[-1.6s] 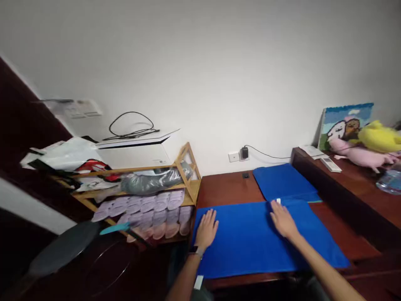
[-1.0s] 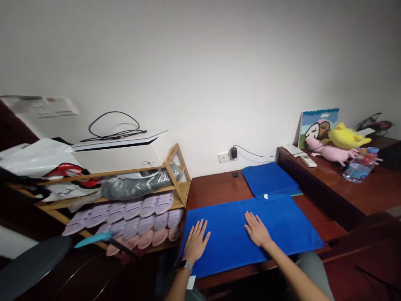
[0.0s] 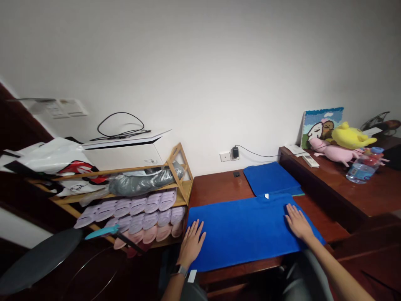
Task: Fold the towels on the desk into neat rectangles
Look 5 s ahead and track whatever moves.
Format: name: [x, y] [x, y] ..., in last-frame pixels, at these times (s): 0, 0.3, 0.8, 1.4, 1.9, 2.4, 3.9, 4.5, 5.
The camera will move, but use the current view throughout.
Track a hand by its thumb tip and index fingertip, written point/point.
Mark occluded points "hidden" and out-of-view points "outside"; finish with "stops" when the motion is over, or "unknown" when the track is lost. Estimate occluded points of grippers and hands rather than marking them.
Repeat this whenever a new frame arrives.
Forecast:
left hand: [204, 233]/[204, 221] [205, 251]/[206, 235] [206, 250]/[206, 234] [202, 240]/[203, 227] [201, 217]/[198, 208] [200, 216]/[198, 208] [201, 217]/[198, 208] [272, 229]/[274, 226] unknown
right hand: [285, 215]/[285, 206] [223, 240]/[222, 224] [291, 230]/[289, 218] [267, 218]/[265, 208] [245, 210]/[245, 201] [287, 199]/[287, 193] [286, 200]/[287, 194] [290, 191]/[286, 190] [290, 189]/[285, 190]

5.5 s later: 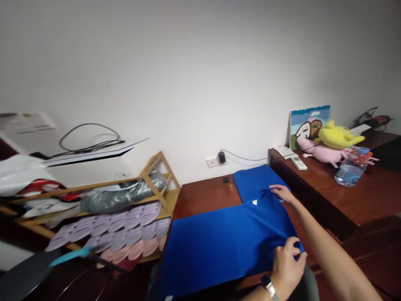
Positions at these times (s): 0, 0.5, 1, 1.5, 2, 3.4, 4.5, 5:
blue towel with white tag: [235, 242] [213, 254] [206, 260] [201, 261] [189, 255] [197, 201] [183, 217] [218, 239]
left hand: [302, 257]/[301, 243] [182, 278]/[187, 277] unknown
right hand: [268, 190]/[267, 189] [193, 200]/[191, 200] [174, 230]/[171, 233] [171, 229]/[167, 231] [176, 210]/[179, 210] [232, 176]/[238, 172] [245, 174]/[253, 169] [231, 191]/[234, 194]

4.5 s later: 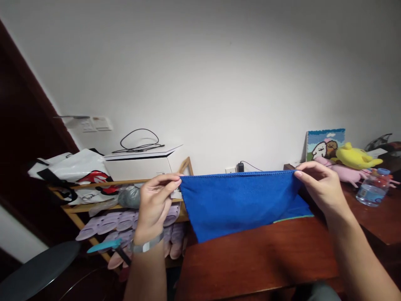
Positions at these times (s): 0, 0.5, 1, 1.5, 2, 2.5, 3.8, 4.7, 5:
blue towel with white tag: [239, 203] [239, 237] [235, 229] [235, 231] [236, 244] [237, 247] [235, 245] stops
left hand: [180, 180]/[176, 179] [215, 204]/[213, 207] [212, 207]/[216, 206] [223, 221]/[220, 213] [228, 240]/[229, 229] [226, 255]/[223, 242] [213, 229]/[209, 220] [255, 228]/[252, 219] [219, 228]/[215, 219]
right hand: [294, 172]/[297, 170] [254, 198]/[256, 201] [251, 201]/[249, 202] [239, 216]/[242, 208] [254, 244]/[260, 233] [253, 224]/[253, 214] stops

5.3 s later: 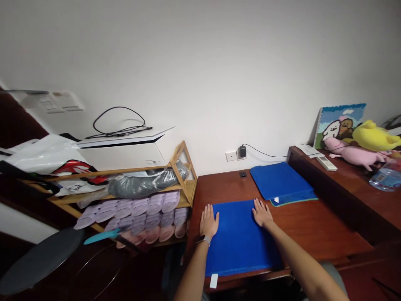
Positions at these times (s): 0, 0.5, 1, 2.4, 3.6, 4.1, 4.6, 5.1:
left hand: [218, 213]/[212, 205] [217, 213]/[212, 205] [256, 208]/[254, 199] [245, 226]/[240, 214] [264, 230]/[261, 218] [211, 241]/[206, 228] [212, 235]/[208, 223] [258, 241]/[254, 226]
right hand: [254, 209]/[255, 200] [254, 207]/[255, 198] [255, 208]/[254, 198] [257, 223]/[258, 211] [263, 234]/[261, 221] [260, 232]/[260, 218] [264, 240]/[263, 226] [264, 243]/[263, 229]

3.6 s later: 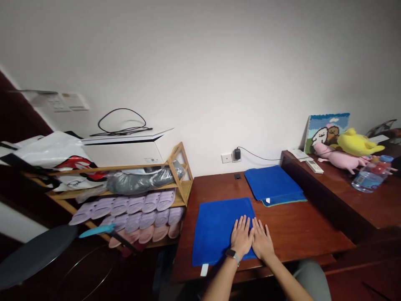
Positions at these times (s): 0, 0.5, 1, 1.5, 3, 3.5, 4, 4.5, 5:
left hand: [254, 228]/[252, 217] [203, 238]/[199, 227] [204, 233]/[201, 222] [248, 239]/[245, 225] [234, 246]/[233, 231] [220, 253]/[217, 238] [219, 256]/[218, 240] [239, 208]/[238, 200] [209, 210]/[206, 202]
right hand: [253, 233]/[252, 221] [251, 230]/[252, 218] [254, 238]/[254, 225] [254, 241]/[254, 228] [253, 247]/[253, 232] [254, 243]/[255, 229] [243, 205]/[245, 197] stops

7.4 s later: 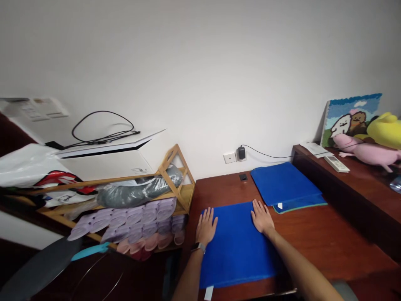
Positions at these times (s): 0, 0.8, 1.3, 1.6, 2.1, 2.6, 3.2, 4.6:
left hand: [218, 216]/[215, 207] [216, 216]/[212, 207] [261, 227]/[260, 212] [219, 228]/[215, 217] [209, 230]/[205, 219] [250, 235]/[248, 219] [208, 241]/[203, 228] [207, 262]/[203, 245]
right hand: [252, 211]/[253, 200] [253, 224]/[255, 212] [254, 228]/[253, 214] [254, 225]/[256, 213] [259, 236]/[259, 220] [259, 244]/[259, 228] [260, 244]/[260, 228] [264, 263]/[263, 243]

